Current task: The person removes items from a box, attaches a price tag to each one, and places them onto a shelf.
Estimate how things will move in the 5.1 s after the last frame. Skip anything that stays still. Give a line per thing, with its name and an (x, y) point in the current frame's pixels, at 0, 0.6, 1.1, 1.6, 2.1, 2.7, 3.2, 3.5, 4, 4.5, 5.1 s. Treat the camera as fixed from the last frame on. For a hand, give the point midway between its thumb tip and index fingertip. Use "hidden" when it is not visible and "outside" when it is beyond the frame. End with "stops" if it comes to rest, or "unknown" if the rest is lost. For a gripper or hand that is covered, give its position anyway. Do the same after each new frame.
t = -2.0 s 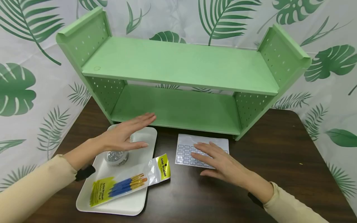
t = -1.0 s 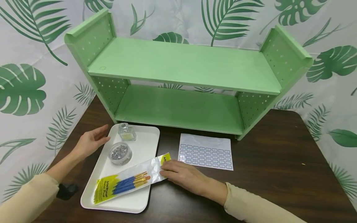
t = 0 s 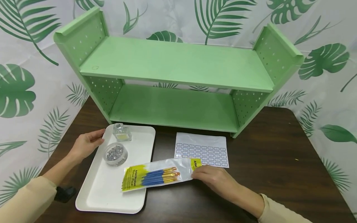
pack of paintbrushes: (162, 174) (191, 184) (197, 182) stops
left hand: (106, 135) (107, 134) (108, 134) (108, 135) (108, 135) (108, 135) (107, 135) (101, 128) (156, 133) (175, 138) (179, 139)
right hand: (196, 178) (224, 188) (229, 189) (229, 191) (231, 166) (228, 144) stops

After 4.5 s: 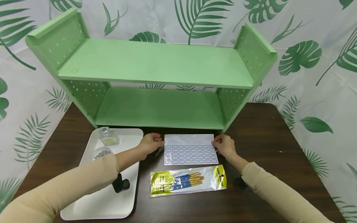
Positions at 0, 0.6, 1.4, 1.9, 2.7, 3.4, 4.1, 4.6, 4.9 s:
left hand: (163, 139) (167, 140) (168, 139) (165, 137) (168, 143) stops

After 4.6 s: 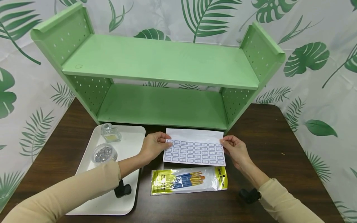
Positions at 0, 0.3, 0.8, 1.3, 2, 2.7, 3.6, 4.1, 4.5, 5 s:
small price label sticker: (169, 141) (170, 142) (170, 143) (170, 143) (164, 138) (173, 148) (185, 164) (183, 176) (181, 178) (181, 179)
left hand: (173, 142) (173, 143) (172, 144) (171, 143) (165, 140) (176, 149) (185, 165) (181, 176) (180, 179) (180, 179)
right hand: (222, 140) (222, 141) (221, 143) (219, 143) (221, 141) (225, 139) (189, 165) (188, 175) (187, 179) (187, 179)

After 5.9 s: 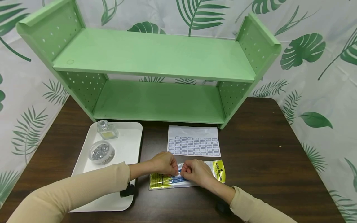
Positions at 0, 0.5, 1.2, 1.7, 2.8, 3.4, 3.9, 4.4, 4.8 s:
pack of paintbrushes: (187, 175) (187, 175) (187, 175) (187, 175) (187, 175) (187, 176) (188, 176) (189, 167) (185, 141)
small price label sticker: (179, 175) (179, 175) (179, 175) (179, 175) (179, 176) (179, 176) (180, 177) (180, 169) (175, 144)
left hand: (178, 174) (178, 175) (178, 171) (178, 169) (178, 173) (178, 175) (179, 177) (179, 167) (173, 144)
right hand: (185, 174) (185, 174) (185, 174) (185, 173) (240, 106) (246, 94) stops

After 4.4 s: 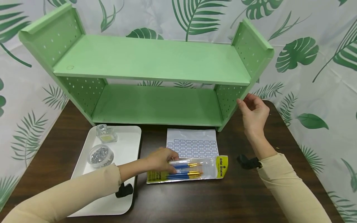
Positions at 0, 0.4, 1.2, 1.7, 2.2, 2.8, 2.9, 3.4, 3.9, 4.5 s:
pack of paintbrushes: (187, 169) (183, 143) (160, 64) (162, 62) (163, 62) (163, 63) stops
small price label sticker: (178, 171) (173, 146) (151, 67) (154, 64) stops
left hand: (178, 170) (171, 146) (151, 69) (153, 64) (156, 60) (157, 59) (157, 59) (156, 60) (155, 62) (144, 54)

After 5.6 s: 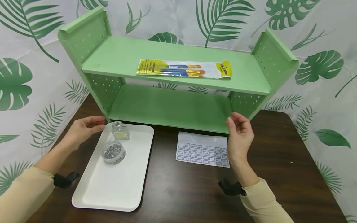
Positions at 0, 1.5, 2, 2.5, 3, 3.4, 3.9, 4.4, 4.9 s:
round clear jar of metal pins: (113, 152) (113, 152) (113, 153) (112, 152) (113, 153) (119, 150) (158, 146) (187, 165) (195, 171)
left hand: (106, 123) (105, 131) stops
right hand: (231, 116) (120, 149) (116, 150) (116, 150) (116, 152) (123, 148) (162, 146) (191, 164) (199, 170)

